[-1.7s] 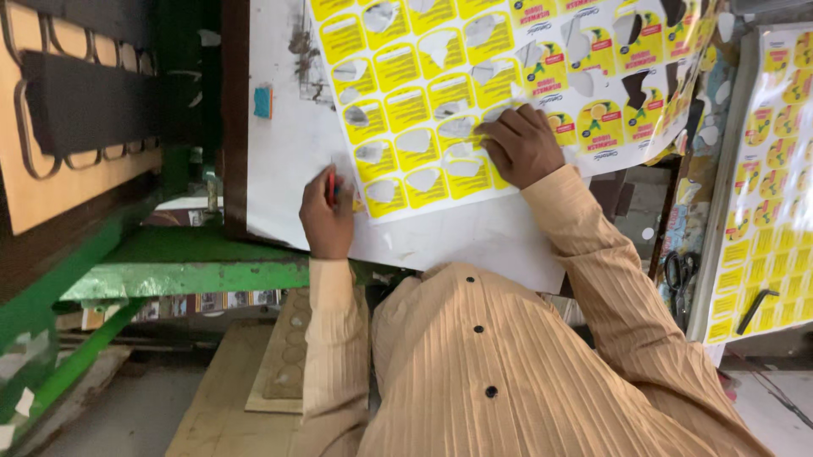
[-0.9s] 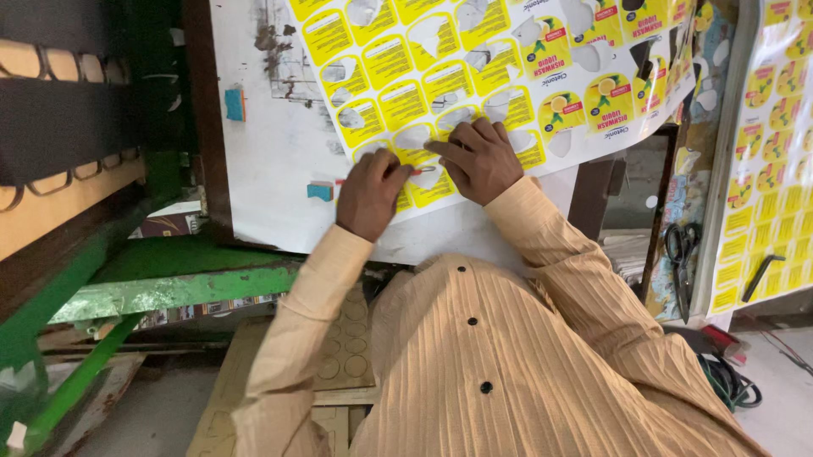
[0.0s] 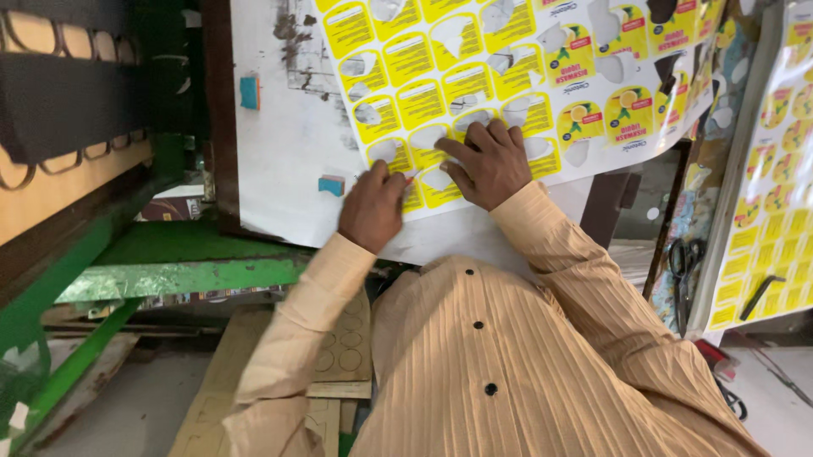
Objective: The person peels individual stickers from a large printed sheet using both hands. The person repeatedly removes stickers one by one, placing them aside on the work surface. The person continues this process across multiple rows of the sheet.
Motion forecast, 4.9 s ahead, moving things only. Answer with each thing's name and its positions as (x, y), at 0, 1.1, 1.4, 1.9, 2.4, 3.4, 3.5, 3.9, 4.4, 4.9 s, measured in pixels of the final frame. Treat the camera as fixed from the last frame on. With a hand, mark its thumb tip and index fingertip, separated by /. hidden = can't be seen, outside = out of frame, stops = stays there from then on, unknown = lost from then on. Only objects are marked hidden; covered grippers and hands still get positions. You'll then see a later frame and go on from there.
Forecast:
yellow printed sticker sheet with cut-outs: (521, 70) (528, 51) (525, 55) (525, 60) (526, 67) (525, 48) stops
red craft knife: (405, 184) (418, 185) (406, 193) (381, 194) (359, 167) (342, 218) (355, 211) (369, 203) (347, 207) (361, 175)
left hand: (402, 189)/(401, 186) (419, 195)/(416, 181) (404, 203)/(400, 190) (380, 203)/(381, 190) (369, 178)/(378, 171) (339, 228)/(343, 212) (354, 223)/(357, 205) (363, 215)/(368, 200) (347, 220)/(347, 204) (361, 190)/(358, 170)
right hand: (449, 165)/(440, 145) (435, 172)/(432, 158) (441, 171)/(440, 165) (428, 172)/(425, 168) (413, 175)/(407, 161) (417, 172)/(407, 156) (416, 173)/(408, 157) (403, 193)/(405, 155) (408, 187)/(407, 158) (429, 183)/(420, 169)

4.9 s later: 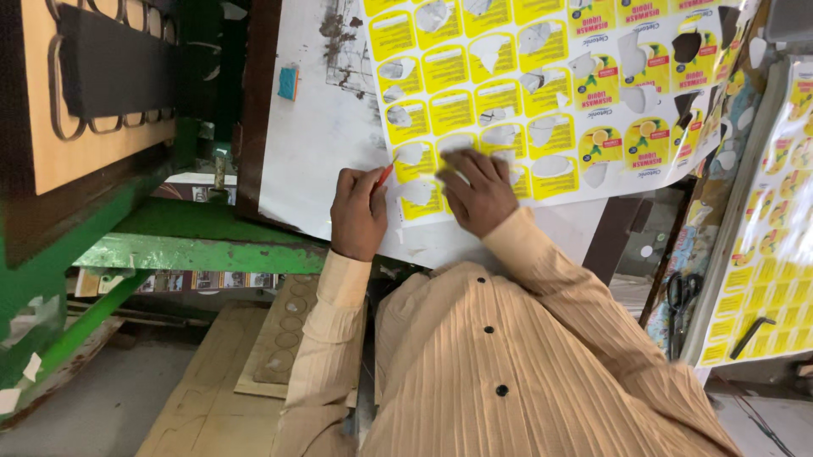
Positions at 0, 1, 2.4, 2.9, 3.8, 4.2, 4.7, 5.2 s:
yellow printed sticker sheet with cut-outs: (561, 76) (561, 103) (562, 99) (569, 90) (568, 103) stops
red craft knife: (384, 176) (388, 160) (400, 202) (395, 200) (408, 173) (396, 191) (380, 161) (392, 181)
left hand: (382, 191)/(382, 172) (399, 174)/(409, 170) (391, 215)/(400, 201) (387, 213)/(390, 196) (412, 176)/(404, 173) (398, 198)/(393, 192) (375, 166)/(379, 159) (385, 187)/(384, 184)
right hand: (450, 191)/(443, 177) (449, 180)/(439, 154) (440, 189)/(434, 155) (440, 186)/(435, 154) (431, 159)/(421, 125) stops

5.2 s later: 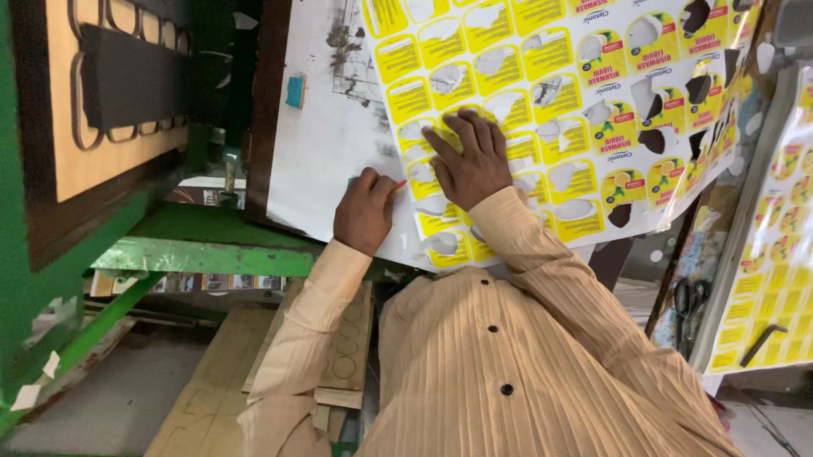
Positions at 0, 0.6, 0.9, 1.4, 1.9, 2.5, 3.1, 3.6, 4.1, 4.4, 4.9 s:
yellow printed sticker sheet with cut-outs: (574, 112) (576, 104) (578, 105) (573, 93) (580, 97) (581, 95) (580, 78) (570, 83) (579, 78) (597, 80) (577, 16)
red craft knife: (396, 187) (402, 177) (371, 167) (403, 158) (400, 146) (357, 184) (414, 185) (428, 182) (423, 192) (427, 187) (459, 199)
left hand: (390, 192)/(388, 189) (395, 183)/(395, 175) (377, 171)/(373, 154) (415, 151)/(407, 144) (410, 144)/(403, 139) (374, 174)/(374, 169) (420, 181)/(425, 167) (429, 195)/(433, 182) (429, 192)/(435, 178) (433, 192)/(440, 170) (463, 200)/(464, 172)
right hand: (435, 162)/(427, 130) (434, 159)/(425, 128) (432, 157)/(424, 125) (439, 148)/(434, 112) (436, 144)/(430, 109) (438, 142)/(428, 109) (436, 139)/(422, 105) (768, 96)/outside (752, 128)/(766, 104) (799, 96)/outside (758, 15)/outside

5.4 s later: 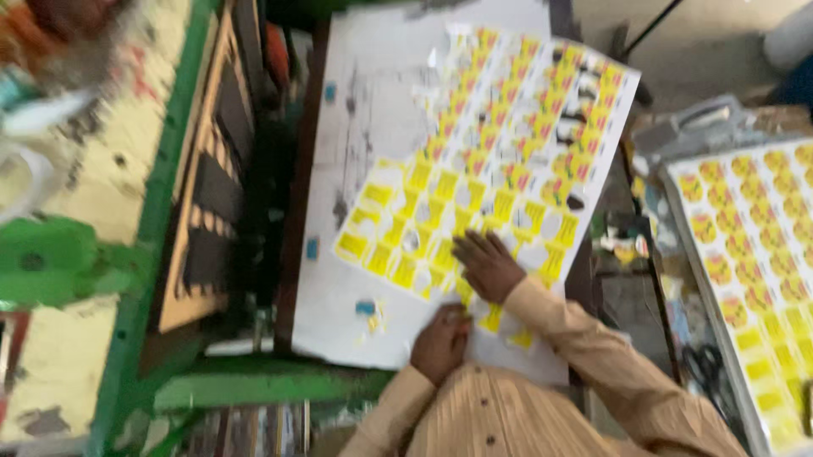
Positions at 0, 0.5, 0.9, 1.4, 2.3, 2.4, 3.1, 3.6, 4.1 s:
yellow printed sticker sheet with cut-outs: (489, 178) (479, 204) (468, 208) (472, 209) (472, 208) (470, 211) (472, 207) (472, 204) (476, 187)
red craft knife: (460, 326) (399, 312) (414, 315) (407, 312) (420, 323) (418, 335) (399, 307) (412, 310) (415, 346)
left hand: (465, 332)/(471, 320) (405, 317)/(402, 299) (417, 321)/(412, 310) (413, 309)/(407, 308) (422, 330)/(416, 330) (416, 342)/(411, 342) (402, 308)/(404, 303) (414, 323)/(412, 301) (421, 354)/(417, 345)
right hand: (460, 274)/(447, 248) (452, 286)/(438, 268) (430, 284)/(422, 269) (431, 286)/(415, 270) (432, 288)/(416, 271) (431, 288)/(415, 271) (432, 286)/(415, 270) (434, 284)/(418, 270) (423, 269)/(408, 255)

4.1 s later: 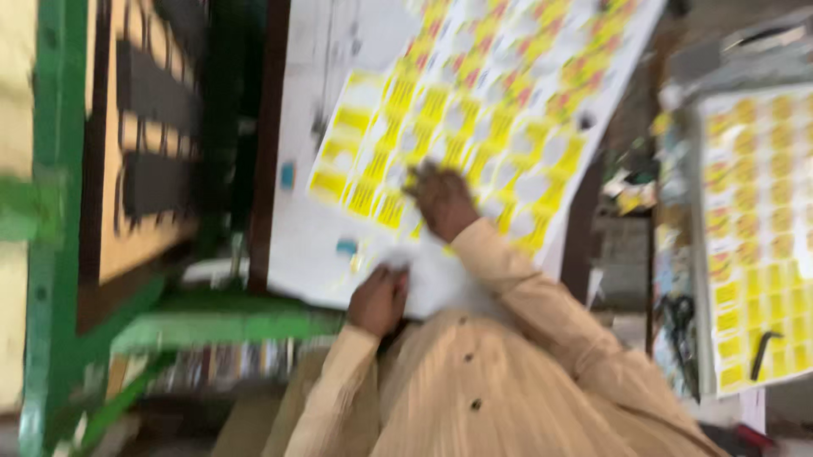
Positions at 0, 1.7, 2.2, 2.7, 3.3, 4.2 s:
yellow printed sticker sheet with cut-outs: (483, 108) (460, 112) (462, 110) (466, 110) (469, 112) (470, 116)
red craft knife: (398, 278) hidden hidden hidden (372, 250) (350, 228)
right hand: (413, 201)/(397, 184) (436, 231)/(430, 227) (432, 243)/(431, 243) (427, 239)/(420, 231) (433, 246)/(426, 238) (447, 246)/(439, 239)

